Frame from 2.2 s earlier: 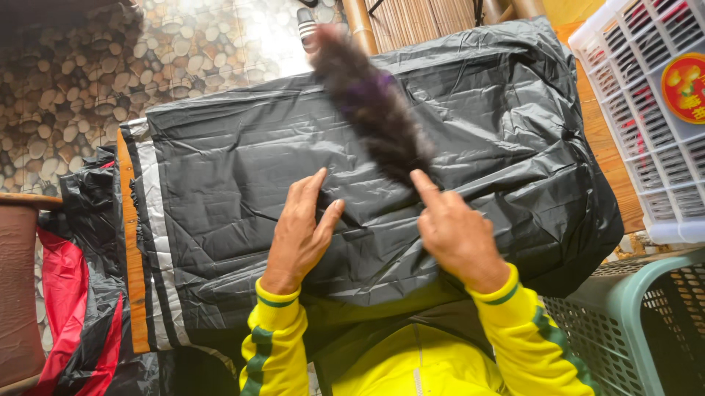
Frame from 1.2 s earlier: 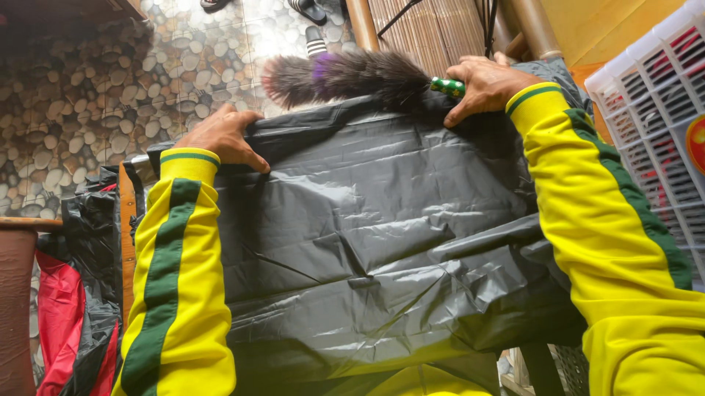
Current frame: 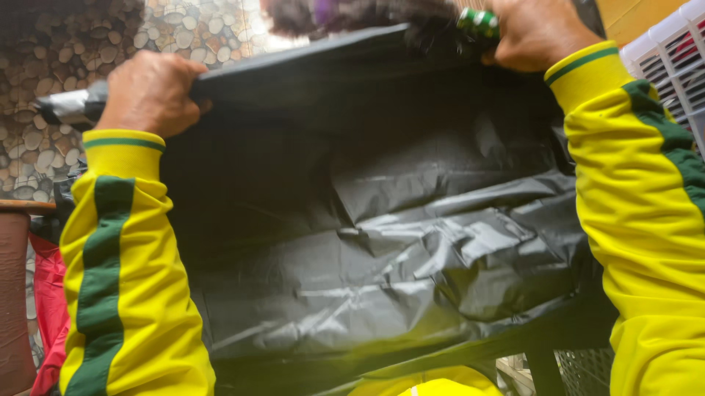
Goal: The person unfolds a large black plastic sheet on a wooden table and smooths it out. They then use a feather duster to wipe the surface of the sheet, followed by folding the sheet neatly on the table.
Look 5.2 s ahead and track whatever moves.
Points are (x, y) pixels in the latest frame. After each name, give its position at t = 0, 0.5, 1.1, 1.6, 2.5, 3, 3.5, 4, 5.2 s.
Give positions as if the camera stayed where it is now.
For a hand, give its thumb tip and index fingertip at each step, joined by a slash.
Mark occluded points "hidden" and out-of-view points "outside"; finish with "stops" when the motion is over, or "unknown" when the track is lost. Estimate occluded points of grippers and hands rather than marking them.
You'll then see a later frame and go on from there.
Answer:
black plastic sheet with red and silver stripes: (374, 192) (377, 140) (378, 181) (396, 213) (396, 213) (396, 213) (396, 213) (396, 213) (298, 228)
feather duster with green handle: (380, 11) (384, 79) (388, 168) (354, 239) (366, 167) (352, 168) (354, 166) (451, 143) (352, 190)
left hand: (207, 106)/(209, 80) (166, 93)/(156, 100) (254, 271)/(238, 220) (255, 283)/(259, 260) (353, 190)/(336, 151) (353, 197)/(336, 151) (355, 193)/(337, 152) (361, 184)/(334, 149) (297, 206)/(274, 170)
right hand: (488, 66)/(500, 41) (570, 34)/(591, 38) (478, 230)/(511, 222) (477, 243)/(490, 249) (410, 262)/(402, 218) (378, 268)/(370, 221) (385, 265)/(376, 221) (453, 273)/(451, 221) (389, 294)/(379, 248)

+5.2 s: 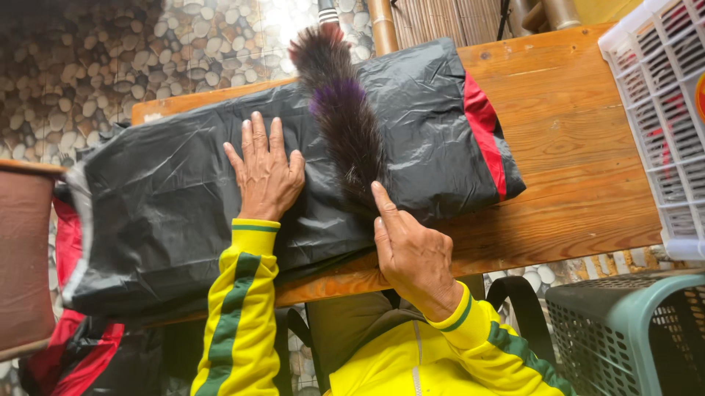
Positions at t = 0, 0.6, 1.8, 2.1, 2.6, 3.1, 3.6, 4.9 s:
feather duster with green handle: (347, 130) (391, 129) (377, 103) (384, 127) (325, 155) (491, 93) (417, 119) (348, 103)
left hand: (299, 161)/(279, 127) (344, 148)/(325, 116) (345, 152)/(328, 117) (345, 154)/(326, 121) (342, 154)/(329, 125) (349, 152)/(326, 117) (350, 153)/(328, 118) (381, 156)/(365, 117)
right hand: (380, 228)/(372, 186) (441, 227)/(433, 186) (416, 223)/(401, 175) (437, 225)/(424, 182) (379, 238)/(362, 196) (483, 198)/(489, 160) (461, 212)/(452, 176) (387, 182)/(382, 152)

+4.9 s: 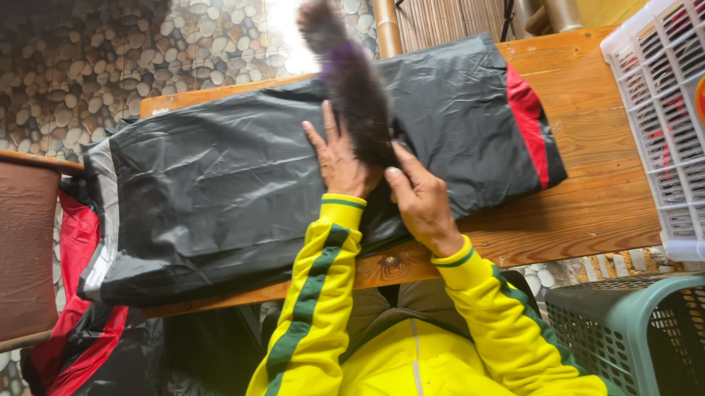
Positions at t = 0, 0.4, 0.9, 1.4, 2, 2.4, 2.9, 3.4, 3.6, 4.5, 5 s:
black plastic sheet with red and silver stripes: (314, 176) (381, 163) (397, 154) (397, 154) (397, 154) (397, 154) (397, 154) (421, 154) stops
feather duster with green handle: (358, 97) (472, 69) (527, 102) (387, 115) (528, 84) (375, 118) (368, 123) (395, 125) (383, 129) (385, 148) (391, 143)
left hand: (387, 152)/(373, 113) (457, 142)/(446, 100) (412, 144)/(392, 107) (341, 133)/(327, 105) (336, 134)/(323, 111) (399, 156)/(373, 111) (370, 157)/(362, 128) (398, 160)/(387, 133) (387, 164)/(377, 140) (389, 179)/(357, 152) (402, 256)/(393, 229)
right hand: (393, 176)/(390, 146) (489, 155)/(490, 132) (507, 194)/(516, 163) (416, 218)/(407, 182) (509, 186)/(519, 150) (397, 188)/(400, 174) (409, 128)/(416, 100) (441, 125)/(447, 96) stops

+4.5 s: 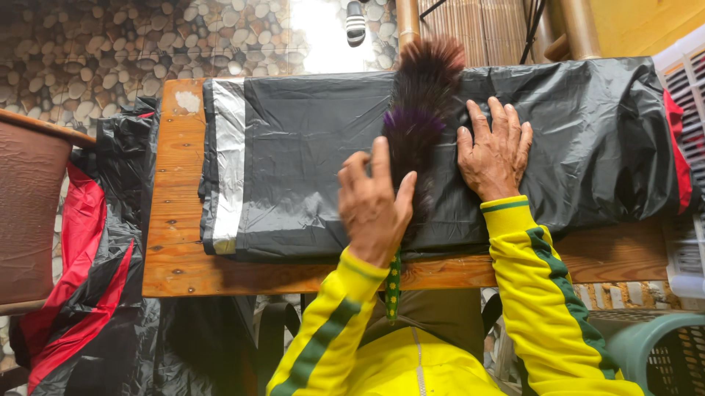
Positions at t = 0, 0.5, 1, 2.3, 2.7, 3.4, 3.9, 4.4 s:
black plastic sheet with red and silver stripes: (441, 162) (441, 162) (441, 162) (412, 157) (364, 161) (391, 165) stops
feather duster with green handle: (410, 154) (416, 149) (414, 130) (257, 140) (336, 116) (355, 114) (367, 113) (367, 108)
left hand: (410, 185)/(382, 155) (415, 262)/(407, 235) (421, 210)/(422, 220) (291, 226)/(288, 238) (347, 193)/(346, 202) (365, 196)/(366, 206) (381, 203)/(372, 199) (329, 134)/(327, 108)
right hand: (463, 136)/(473, 109) (463, 138)/(473, 110) (462, 135)/(471, 109) (420, 135)/(431, 109) (374, 136)/(382, 108) (397, 138)/(407, 111) (404, 133)/(412, 110) (375, 162)/(380, 124)

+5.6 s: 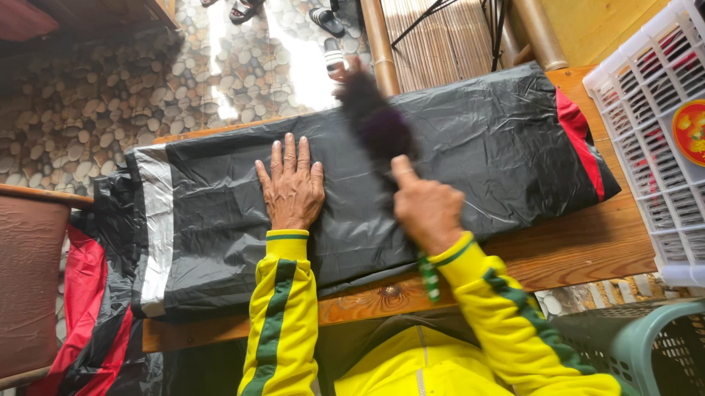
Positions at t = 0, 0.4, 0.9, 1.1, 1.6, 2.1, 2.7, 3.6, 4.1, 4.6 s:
feather duster with green handle: (393, 152) (485, 116) (418, 143) (503, 120) (356, 161) (525, 110) (325, 175) (384, 139) (342, 166) (349, 162)
left hand: (318, 171)/(305, 146) (325, 170)/(311, 144) (326, 170)/(312, 144) (327, 170)/(312, 145) (330, 163)/(312, 137) (332, 160)/(310, 133) (314, 151)/(294, 131) (328, 151)/(300, 137) (393, 223)/(341, 177) (378, 233)/(369, 198)
right hand: (412, 199)/(404, 164) (474, 169)/(479, 132) (433, 191)/(430, 158) (495, 165)/(500, 136) (375, 209)/(367, 172) (512, 150)/(524, 120) (334, 218)/(331, 181) (404, 188)/(404, 149) (380, 152)/(381, 128) (378, 149)/(384, 134)

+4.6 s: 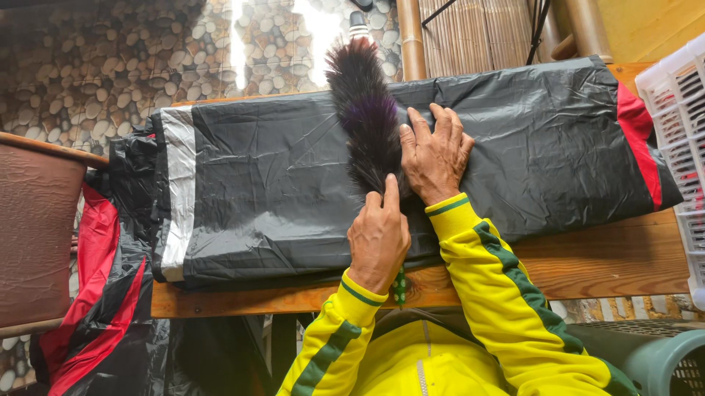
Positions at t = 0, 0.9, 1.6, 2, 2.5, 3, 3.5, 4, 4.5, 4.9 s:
feather duster with green handle: (374, 145) (358, 91) (392, 101) (398, 100) outside outside hidden hidden hidden hidden
left hand: (397, 223)/(391, 185) (368, 155)/(355, 121) (375, 152)/(376, 122) (382, 161)/(382, 123) outside outside (665, 269)/outside (361, 280)/(377, 245) (355, 253)/(370, 229) (281, 173)/(295, 120)
right hand: (405, 134)/(413, 118) (403, 126)/(401, 108) (392, 151)/(397, 118) (402, 155)/(406, 121) outside outside outside (450, 231)/(439, 227) (455, 242)/(433, 218) (473, 150)/(459, 106)

